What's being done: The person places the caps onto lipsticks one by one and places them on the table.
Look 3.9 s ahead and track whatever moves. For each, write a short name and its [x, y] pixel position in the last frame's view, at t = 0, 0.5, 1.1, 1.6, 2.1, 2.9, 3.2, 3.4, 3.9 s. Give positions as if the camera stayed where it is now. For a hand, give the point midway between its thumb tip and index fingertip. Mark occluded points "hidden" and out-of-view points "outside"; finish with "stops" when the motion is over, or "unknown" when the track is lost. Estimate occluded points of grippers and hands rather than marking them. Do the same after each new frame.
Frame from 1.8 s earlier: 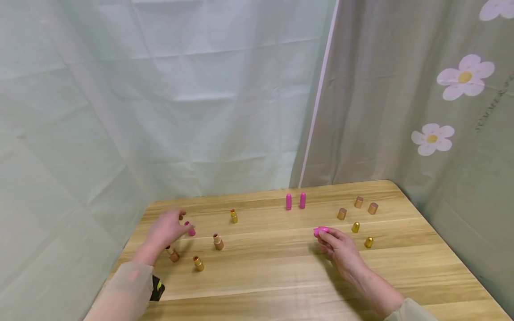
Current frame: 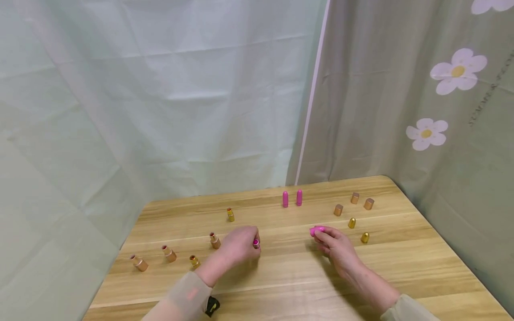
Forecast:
pink lipstick cap: [317, 230] [318, 231] [320, 231] [320, 230] [318, 230] [295, 237] [289, 239] stops
pink lipstick tube: [256, 243] [261, 248] [262, 249] [261, 248] [262, 245] [271, 242] stops
left hand: [246, 249] [253, 255] [256, 256] [254, 254] [256, 250] [264, 245] stops
right hand: [306, 231] [308, 232] [310, 231] [310, 230] [307, 231] [284, 239] [278, 240] stops

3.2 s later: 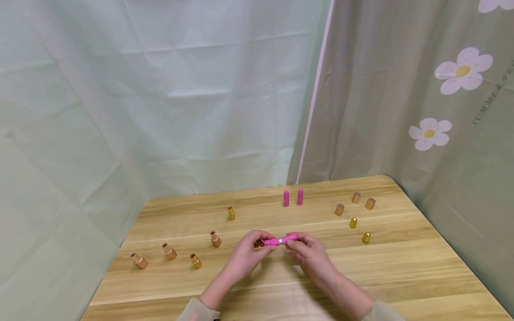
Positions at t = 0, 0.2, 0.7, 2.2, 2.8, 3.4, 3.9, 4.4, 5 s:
pink lipstick cap: [290, 238] [288, 239] [287, 240] [288, 238] [294, 229] [310, 214] [315, 194] stops
pink lipstick tube: [273, 242] [273, 242] [274, 242] [277, 243] [290, 239] [309, 219] [313, 199] stops
left hand: [266, 244] [267, 244] [268, 245] [270, 247] [272, 248] [283, 269] [283, 272] [280, 273] [284, 266]
right hand: [279, 240] [276, 241] [276, 241] [277, 239] [282, 237] [301, 222] [307, 202] [310, 195] [343, 196]

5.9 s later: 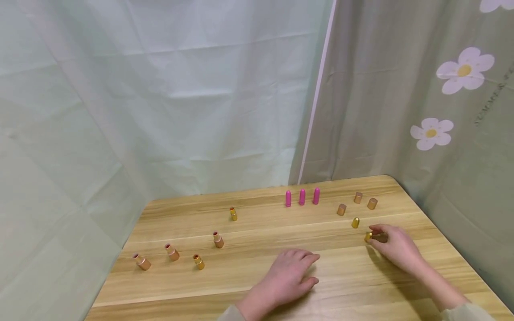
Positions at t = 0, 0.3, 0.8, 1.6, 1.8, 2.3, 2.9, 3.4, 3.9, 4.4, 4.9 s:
gold lipstick cap: [369, 237] [368, 237] [368, 236] [345, 232] [332, 233] [322, 233] stops
gold lipstick tube: [198, 262] [198, 262] [198, 262] [198, 262] [198, 262] [198, 262] [198, 262] [198, 262] [199, 261] [198, 261] [210, 264]
left hand: [310, 269] [315, 273] [316, 275] [301, 264] [295, 263] [271, 259] [203, 247] [186, 263] [191, 265] [192, 265] [203, 270]
right hand: [360, 234] [359, 238] [359, 237] [334, 232] [324, 232] [314, 235] stops

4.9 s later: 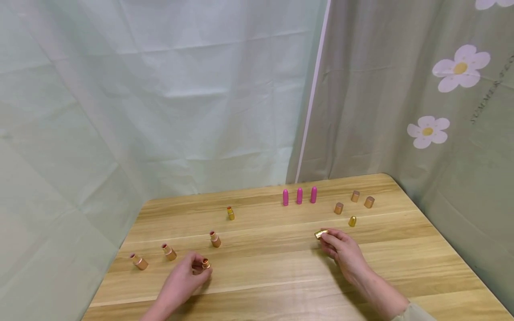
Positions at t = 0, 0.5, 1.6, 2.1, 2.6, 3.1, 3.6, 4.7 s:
gold lipstick cap: [321, 234] [321, 234] [306, 237] [296, 240] [290, 245] [288, 245] [287, 245] [279, 243]
gold lipstick tube: [206, 264] [225, 259] [266, 245] [274, 246] [276, 246] stops
left hand: [200, 270] [218, 266] [258, 249] [267, 249] [269, 250] stops
right hand: [313, 233] [314, 234] [299, 235] [289, 240] [283, 244] [281, 244] [280, 244] [277, 239]

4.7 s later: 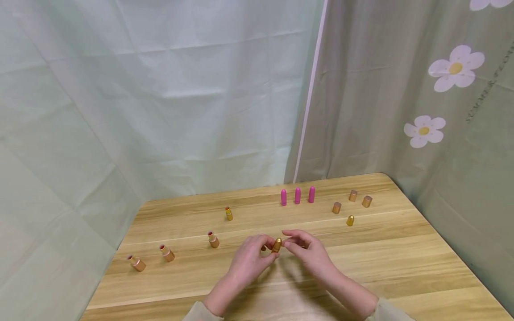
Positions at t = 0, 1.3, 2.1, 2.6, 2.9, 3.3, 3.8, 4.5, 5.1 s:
gold lipstick cap: [278, 243] [274, 234] [266, 214] [261, 204] [264, 202] [266, 198] stops
gold lipstick tube: [275, 250] [274, 240] [267, 220] [262, 210] [265, 208] stops
left hand: [269, 252] [266, 242] [258, 223] [254, 213] [255, 210] [257, 207] [254, 205] [269, 224] [279, 262]
right hand: [275, 239] [326, 245] [330, 244] [330, 244] [331, 244] [331, 245] [340, 236] [351, 218] [346, 219]

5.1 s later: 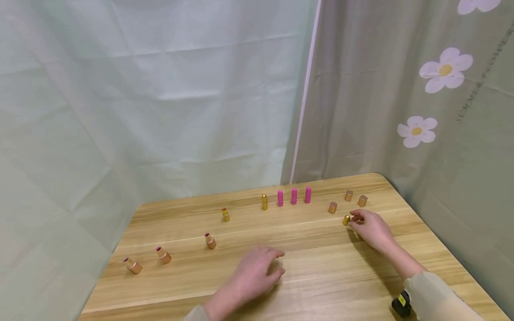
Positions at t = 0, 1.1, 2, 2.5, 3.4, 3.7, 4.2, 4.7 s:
gold lipstick cap: [346, 220] [347, 219] [325, 223] [317, 226] stops
gold lipstick tube: [226, 215] [226, 215] [226, 215] [226, 215] [226, 215] [226, 214] [225, 212] [248, 217]
left hand: [275, 262] [277, 274] [269, 269] [262, 258] [214, 209] [215, 214] [215, 218] [237, 223]
right hand: [342, 218] [337, 220] [316, 223] [308, 226] stops

